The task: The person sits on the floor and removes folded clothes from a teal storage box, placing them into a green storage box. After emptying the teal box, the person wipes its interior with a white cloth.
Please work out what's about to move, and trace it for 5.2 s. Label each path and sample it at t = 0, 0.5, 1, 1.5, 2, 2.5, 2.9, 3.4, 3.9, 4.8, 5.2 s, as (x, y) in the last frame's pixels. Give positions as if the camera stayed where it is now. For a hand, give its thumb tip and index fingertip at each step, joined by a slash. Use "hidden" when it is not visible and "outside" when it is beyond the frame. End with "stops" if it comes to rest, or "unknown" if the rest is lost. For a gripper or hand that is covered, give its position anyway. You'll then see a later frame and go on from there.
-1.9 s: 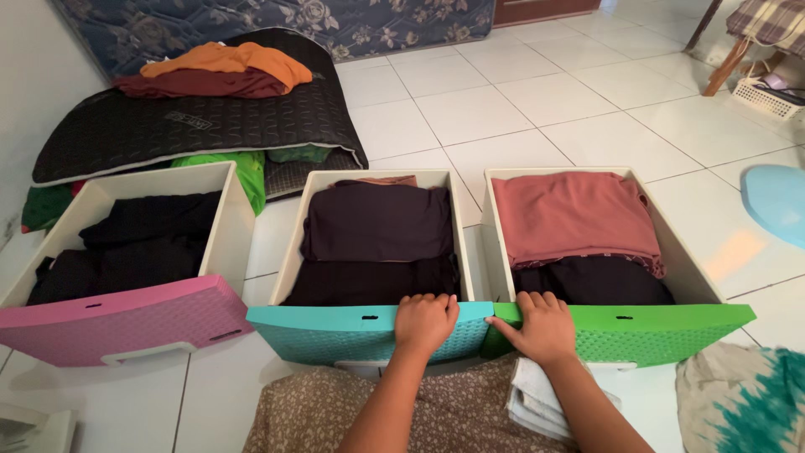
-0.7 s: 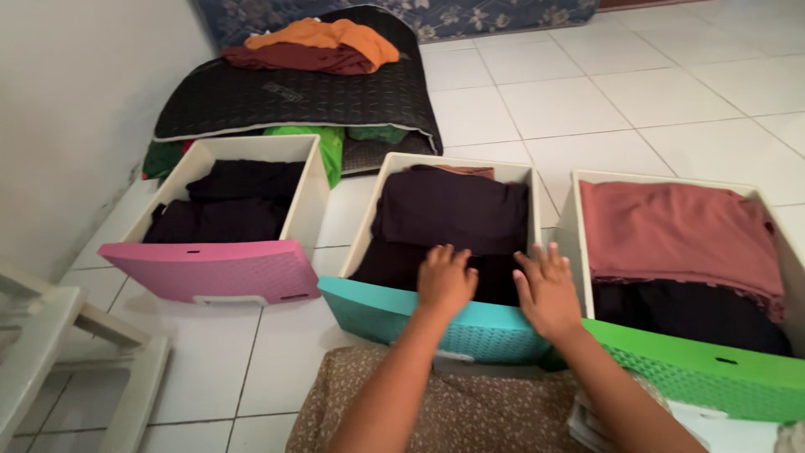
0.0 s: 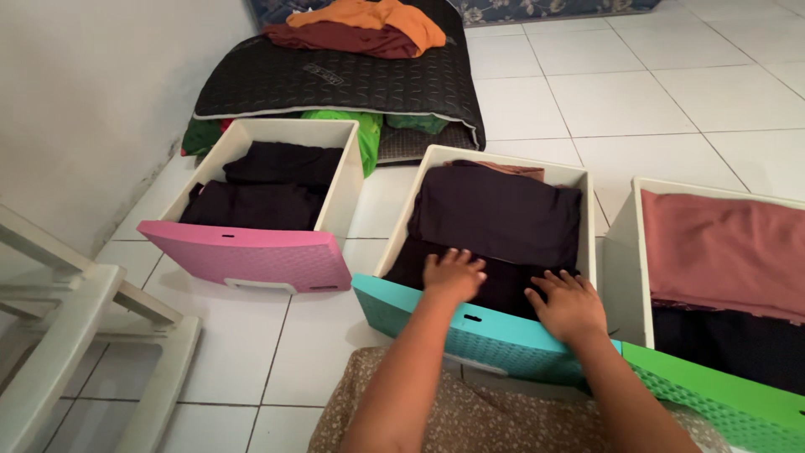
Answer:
left hand: (481, 276)/(481, 260) (443, 258)/(424, 246) (469, 277)/(428, 248) (473, 278)/(432, 247) (469, 273)/(432, 246) stops

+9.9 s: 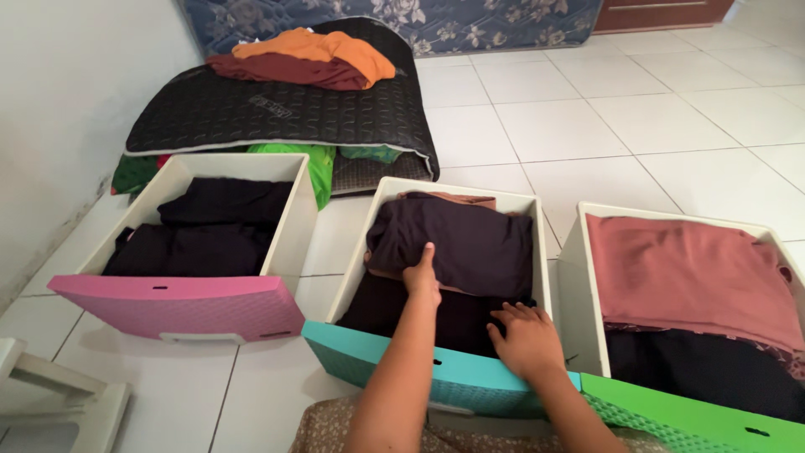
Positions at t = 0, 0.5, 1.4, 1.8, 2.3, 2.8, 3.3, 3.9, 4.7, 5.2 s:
dark purple folded garment: (453, 244) (453, 244) (449, 237) (452, 234) (444, 231) (474, 233) (487, 237) (510, 221) (708, 223) (720, 251)
left hand: (432, 240)/(431, 261) (468, 256)/(462, 269) (462, 252)/(469, 255) (460, 253)/(467, 252) (428, 256)/(459, 261) (391, 273)/(419, 242) (436, 234)/(422, 229) (431, 224)/(424, 228) (579, 227)/(603, 226) (652, 215)/(627, 207)
right hand: (492, 326)/(497, 313) (491, 326)/(496, 312) (494, 318)/(496, 303) (519, 253)/(505, 261) (488, 225)/(483, 230) (543, 214)/(539, 215) (547, 241)/(539, 242) (539, 206)/(529, 207) outside/(781, 192) (794, 271)/(792, 271)

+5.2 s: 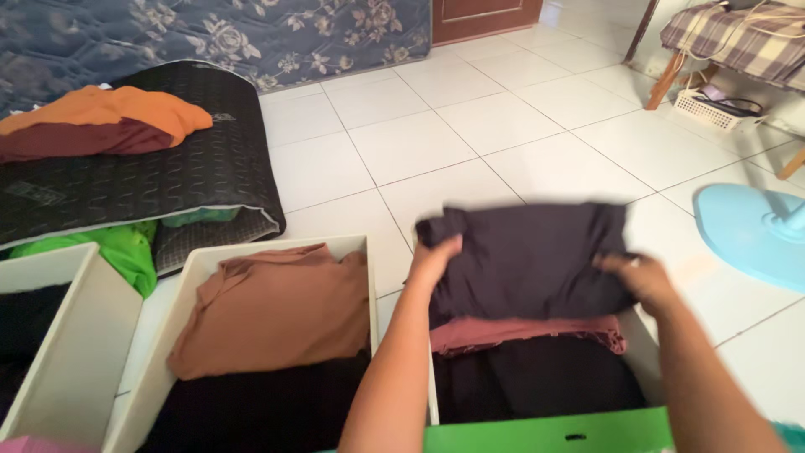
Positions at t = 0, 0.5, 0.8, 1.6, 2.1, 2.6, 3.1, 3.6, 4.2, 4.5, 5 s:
dark purple folded garment: (528, 260) (526, 271) (524, 241) (523, 277) stops
left hand: (460, 238)/(446, 230) (484, 241)/(478, 248) (504, 210)/(498, 204) (455, 252)/(433, 230) (476, 262)/(450, 242) (500, 274)/(490, 245) (358, 321)/(352, 283) (340, 363)/(335, 318) (346, 363)/(327, 314) (348, 343)/(339, 309) (288, 311)/(289, 294)
right hand: (598, 260)/(600, 257) (569, 268)/(595, 243) (573, 264)/(580, 242) (553, 274)/(560, 250) (547, 282)/(561, 258) (547, 281)/(563, 257) (549, 282)/(564, 258) (508, 271)/(528, 239) (325, 328)/(340, 297) (341, 314)/(361, 295) (360, 289)/(364, 297)

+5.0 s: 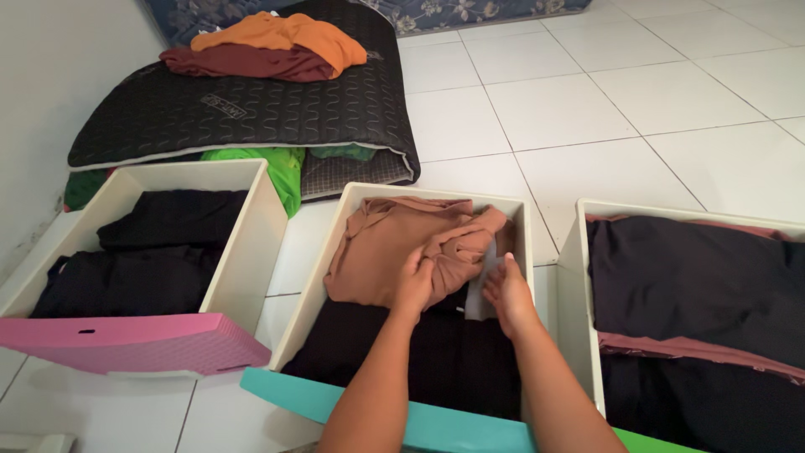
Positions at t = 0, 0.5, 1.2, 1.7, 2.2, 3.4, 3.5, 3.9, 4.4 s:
brown folded garment: (413, 252) (416, 254) (425, 262) (477, 251) (620, 270) (729, 367) (749, 364) (778, 211) (706, 271)
left hand: (430, 259)/(431, 243) (443, 273)/(448, 258) (399, 262)/(378, 251) (412, 243)/(417, 252) (505, 273)/(518, 290) outside/(773, 414) outside/(757, 399) (669, 270)/(690, 210) (662, 302)/(707, 271)
right hand: (509, 254)/(500, 263) (490, 250)/(470, 262) (472, 278)/(464, 270) (516, 252)/(495, 240) (734, 259)/(696, 236) outside outside outside outside/(794, 309)

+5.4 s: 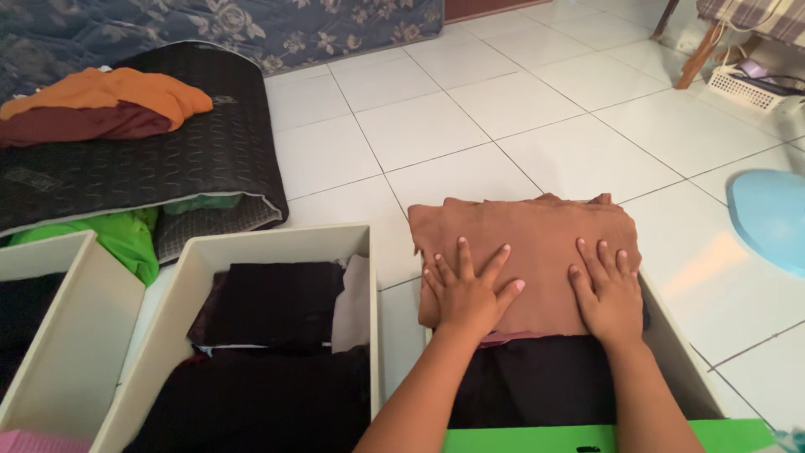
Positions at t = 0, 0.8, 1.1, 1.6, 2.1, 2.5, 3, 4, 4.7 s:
teal-fronted storage box: (262, 352) (262, 352) (262, 352) (263, 385) (254, 397) (248, 401) stops
black folded garment: (255, 403) (255, 403) (255, 403) (255, 403) (255, 403) (255, 403) (268, 429) (261, 434) (240, 434)
left hand: (522, 286)/(506, 249) (227, 354)/(215, 364) (227, 388)/(221, 391) (228, 408)/(224, 397) (241, 416)/(229, 410) outside/(277, 411) (271, 428)/(267, 408) (250, 442)/(245, 417) (205, 422)/(191, 395)
right hand: (571, 269)/(581, 239) (394, 314)/(397, 310) (286, 375)/(295, 371) (300, 400)/(310, 394) (304, 420)/(313, 403) (324, 412)/(337, 381) (311, 452)/(316, 410) (324, 442)/(307, 436) (319, 447)/(304, 431)

